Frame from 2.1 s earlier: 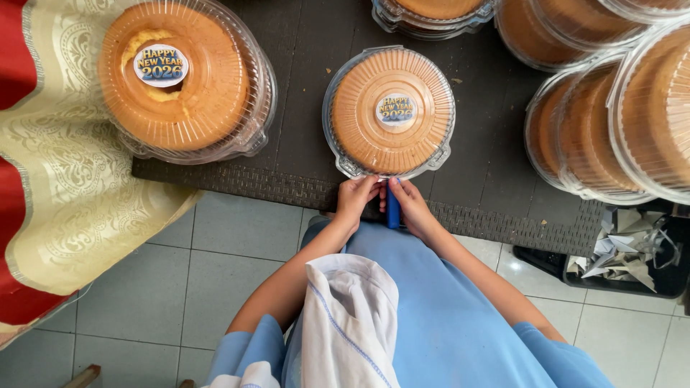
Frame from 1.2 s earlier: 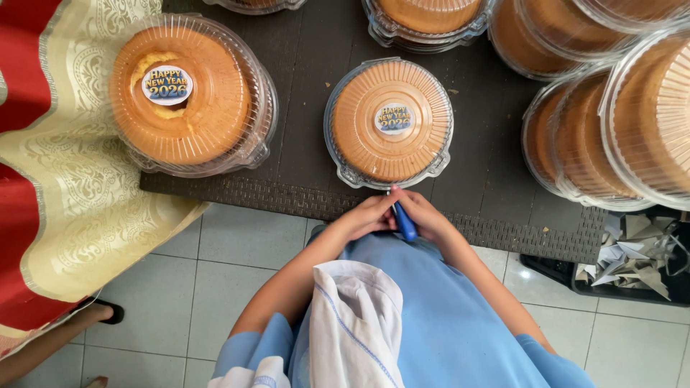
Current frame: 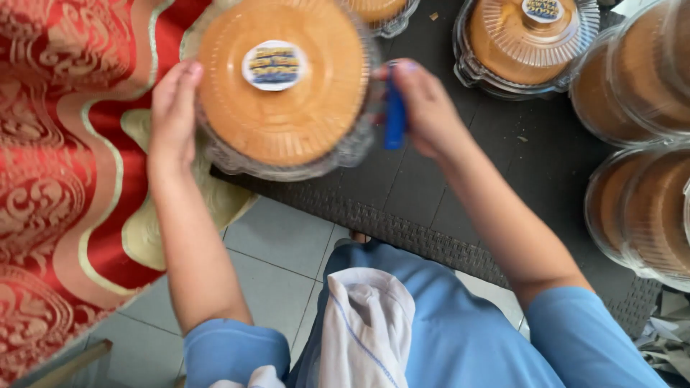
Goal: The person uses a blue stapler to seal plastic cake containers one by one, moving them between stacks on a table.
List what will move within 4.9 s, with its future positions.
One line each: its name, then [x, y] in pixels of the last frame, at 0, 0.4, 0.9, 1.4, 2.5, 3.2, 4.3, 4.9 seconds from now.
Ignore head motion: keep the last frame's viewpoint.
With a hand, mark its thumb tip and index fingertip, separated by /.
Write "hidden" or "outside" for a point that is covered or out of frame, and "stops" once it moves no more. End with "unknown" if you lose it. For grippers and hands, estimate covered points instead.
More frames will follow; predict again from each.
blue stapler: [395, 110] [391, 122] [486, 133] [463, 149] [508, 216] [574, 195] [504, 216] [498, 251]
clear plastic container with cake: [285, 86] [272, 77] [264, 84] stops
clear plastic container with cake: [525, 37] [525, 37] [521, 36] [503, 55] [475, 136] [469, 140] [475, 136] [464, 169]
left hand: [204, 69]/[212, 62] [190, 64]/[199, 44] [182, 145]/[168, 98] [424, 149]/[420, 133] [417, 167]/[412, 156] [410, 164]/[409, 158] [420, 160]/[414, 156] [403, 195]/[402, 192]
right hand: [405, 69]/[383, 79] [394, 88]/[379, 98] [523, 92]/[504, 109] [478, 117]/[478, 121] [499, 188]/[499, 186] [555, 186]/[599, 164] [493, 190]/[496, 189] [485, 222]/[489, 223]

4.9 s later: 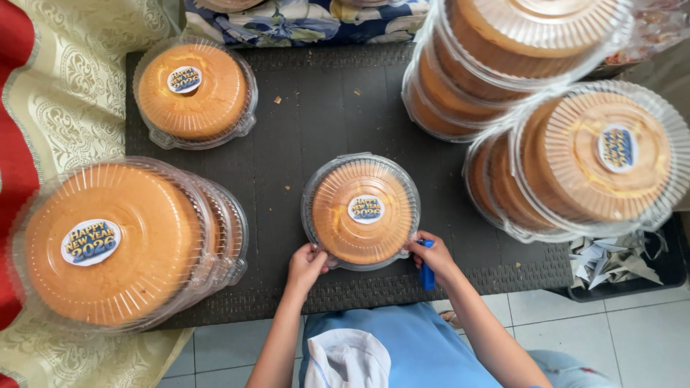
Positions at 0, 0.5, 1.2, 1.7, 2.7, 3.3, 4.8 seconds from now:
blue stapler: [427, 266] [429, 267] [424, 264] [432, 260] [441, 230] [410, 275] [389, 278]
clear plastic container with cake: [361, 211] [364, 215] [362, 208] [362, 211] [356, 200] [358, 193] [355, 194]
left hand: [326, 254]/[325, 250] [334, 266]/[334, 258] [330, 258]/[325, 251] [319, 246]/[296, 206] [362, 260]/[363, 258] [375, 252]/[375, 250] [397, 249]/[393, 248]
right hand: [405, 245]/[408, 244] [407, 246]/[408, 245] [407, 245]/[408, 243] [407, 247]/[419, 204] [438, 200]/[435, 198] [409, 250]/[394, 257] [377, 250]/[376, 258]

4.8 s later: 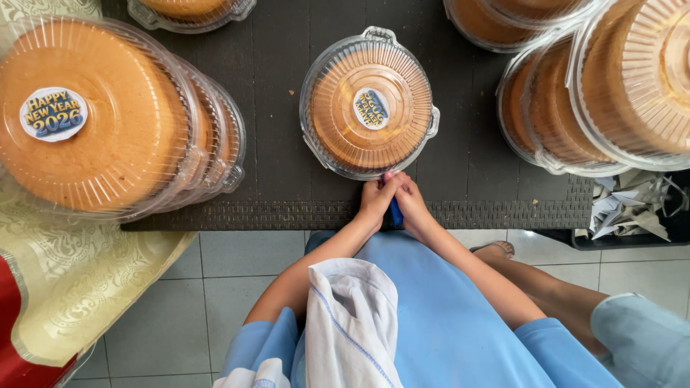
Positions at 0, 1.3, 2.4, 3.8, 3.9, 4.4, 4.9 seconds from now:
blue stapler: [395, 203] [429, 98] [436, 152] [429, 184] [422, 194] [394, 211] [389, 212]
clear plastic container with cake: [368, 106] [343, 111] [354, 136] [351, 148] [351, 147] [350, 133] [348, 129]
left hand: [408, 171]/[402, 171] [373, 116]/[355, 81] [394, 178]/[406, 137] [374, 199]/[406, 157] [368, 200]/[406, 161] [392, 217]/[383, 211] [384, 188]/[385, 190]
right hand: [385, 173]/[383, 182] [408, 77]/[419, 78] [418, 135]/[418, 137] [405, 177]/[400, 183] [401, 182]/[396, 186] [377, 187]/[373, 193] [371, 189]/[372, 197]

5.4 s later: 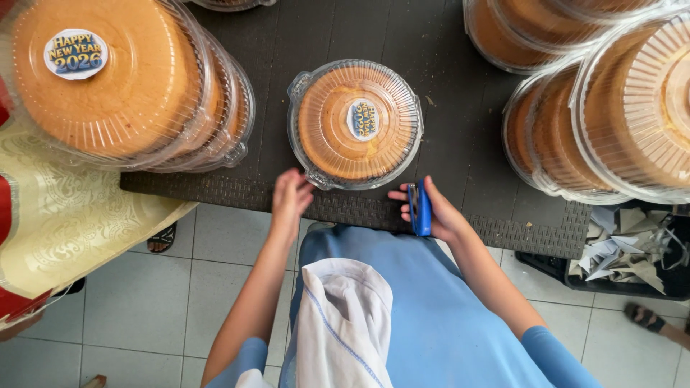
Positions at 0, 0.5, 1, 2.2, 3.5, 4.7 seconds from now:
blue stapler: [420, 208] [452, 184] [421, 183] [431, 191] [384, 195] [439, 198]
clear plastic container with cake: [356, 124] [372, 112] [377, 105] [379, 103] [378, 102] [373, 102]
left hand: [298, 173]/[298, 170] [331, 155]/[334, 156] [319, 139]/[317, 136] [343, 156]/[341, 147] [353, 160]/[336, 146] [354, 154]/[366, 161]
right hand: [424, 176]/[399, 188] [476, 155]/[448, 157] [403, 164]/[410, 169] [451, 161]/[430, 169] [384, 167]/[375, 172] [449, 164]/[421, 175]

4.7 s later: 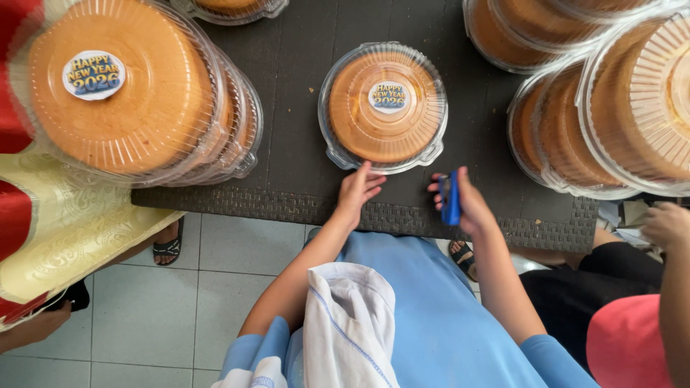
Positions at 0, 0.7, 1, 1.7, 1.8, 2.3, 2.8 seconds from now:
blue stapler: [451, 198] [410, 123] [683, 87] outside outside [467, 251] [493, 247]
clear plastic container with cake: [384, 107] [342, 52] stops
clear plastic container with cake: hidden outside outside outside outside [440, 178] [423, 153]
left hand: [365, 159]/[376, 166] [321, 135]/[308, 132] [430, 47]/[431, 36] outside outside [409, 169]/[395, 127] [382, 201]/[367, 189]
right hand: [459, 165]/[431, 177] [399, 99]/[410, 85] [667, 33]/[629, 58] outside outside [448, 236]/[454, 235] [491, 219]/[478, 214]

